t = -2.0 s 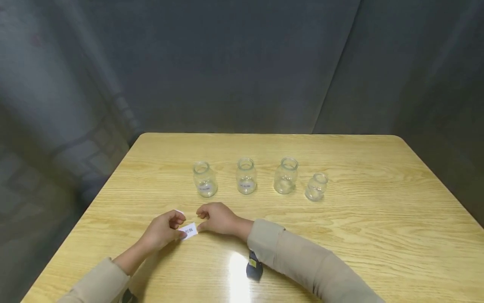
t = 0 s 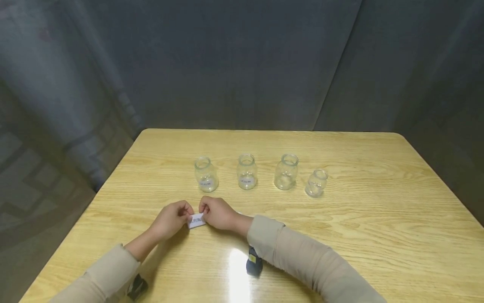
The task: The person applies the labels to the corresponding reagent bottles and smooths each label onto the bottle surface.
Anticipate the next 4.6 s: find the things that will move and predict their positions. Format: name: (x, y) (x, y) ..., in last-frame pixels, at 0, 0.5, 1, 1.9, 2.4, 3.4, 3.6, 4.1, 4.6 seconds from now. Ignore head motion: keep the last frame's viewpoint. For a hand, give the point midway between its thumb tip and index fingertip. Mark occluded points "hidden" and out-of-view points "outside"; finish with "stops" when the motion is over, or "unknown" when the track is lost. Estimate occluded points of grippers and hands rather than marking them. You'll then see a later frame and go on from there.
white printed label: (197, 221) (204, 213) (215, 207) (229, 203) (235, 203) (239, 199) (240, 200) (244, 202) (247, 204)
left hand: (192, 218) (200, 210) (212, 205) (221, 203) (227, 203) (235, 201) (240, 202) stops
right hand: (204, 217) (210, 209) (216, 207) (229, 203) (235, 203) (245, 201) (243, 203) (245, 203) (248, 205)

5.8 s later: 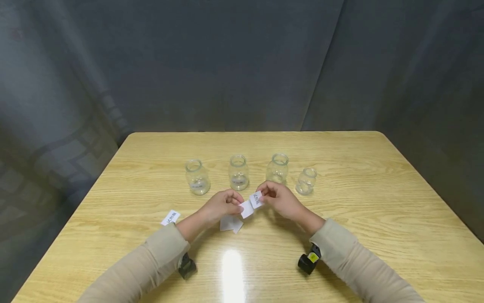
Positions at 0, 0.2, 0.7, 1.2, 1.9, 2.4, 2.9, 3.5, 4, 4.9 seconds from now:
white printed label: (257, 199) (260, 199) (263, 202) (267, 199) (275, 188) (277, 185) stops
glossy white label backing paper: (247, 209) (251, 212) (258, 231) stops
left hand: (245, 208) (248, 212) (257, 209) (265, 201) (273, 189) (275, 185) (275, 183) (274, 182) (273, 180) (273, 177)
right hand: (261, 198) (264, 196) (267, 199) (271, 195) (284, 189) (287, 185) (286, 182) (286, 182) (287, 173) (287, 177)

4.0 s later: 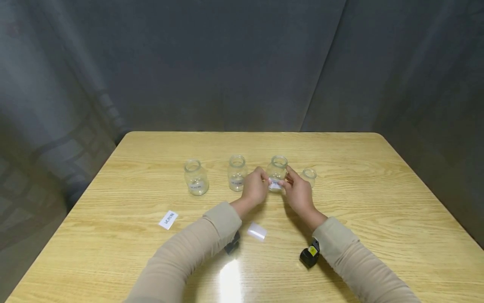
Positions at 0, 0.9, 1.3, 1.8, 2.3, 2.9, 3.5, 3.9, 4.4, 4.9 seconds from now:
left hand: (272, 181) (273, 178) (272, 177) (271, 178) (267, 188) (248, 202) (216, 211) (192, 218) (167, 222) (165, 226)
right hand: (287, 174) (287, 178) (287, 177) (290, 176) (286, 181) (261, 194) (237, 204) (222, 208) (200, 214) (186, 219)

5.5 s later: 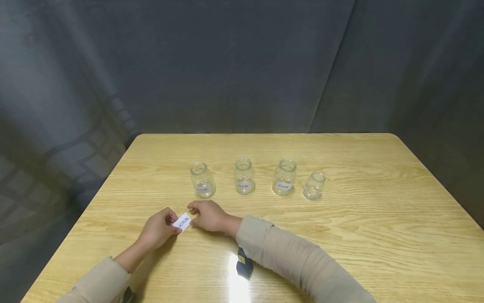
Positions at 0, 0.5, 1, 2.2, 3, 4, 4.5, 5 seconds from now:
white printed label: (182, 223) (189, 220) (205, 210) (223, 207) (228, 205) (236, 210) (245, 211) (264, 206)
glossy white label backing paper: hidden hidden hidden hidden hidden (231, 210) (237, 212) (248, 215)
left hand: (178, 229) (185, 220) (199, 207) (216, 207) (227, 206) (228, 208) (234, 209) (245, 212)
right hand: (189, 217) (193, 218) (206, 208) (226, 205) (230, 208) (239, 210) (251, 213) (271, 205)

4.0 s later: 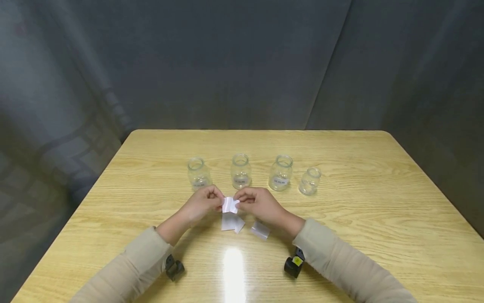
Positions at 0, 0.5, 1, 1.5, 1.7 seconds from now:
white printed label: (234, 205) (243, 207) (261, 201) (267, 207) (272, 208)
glossy white label backing paper: (228, 205) (234, 208) (245, 210) (255, 224) (255, 224)
left hand: (225, 203) (232, 205) (243, 208) (262, 206) (268, 207)
right hand: (237, 206) (249, 208) (268, 201) (271, 203) (276, 203)

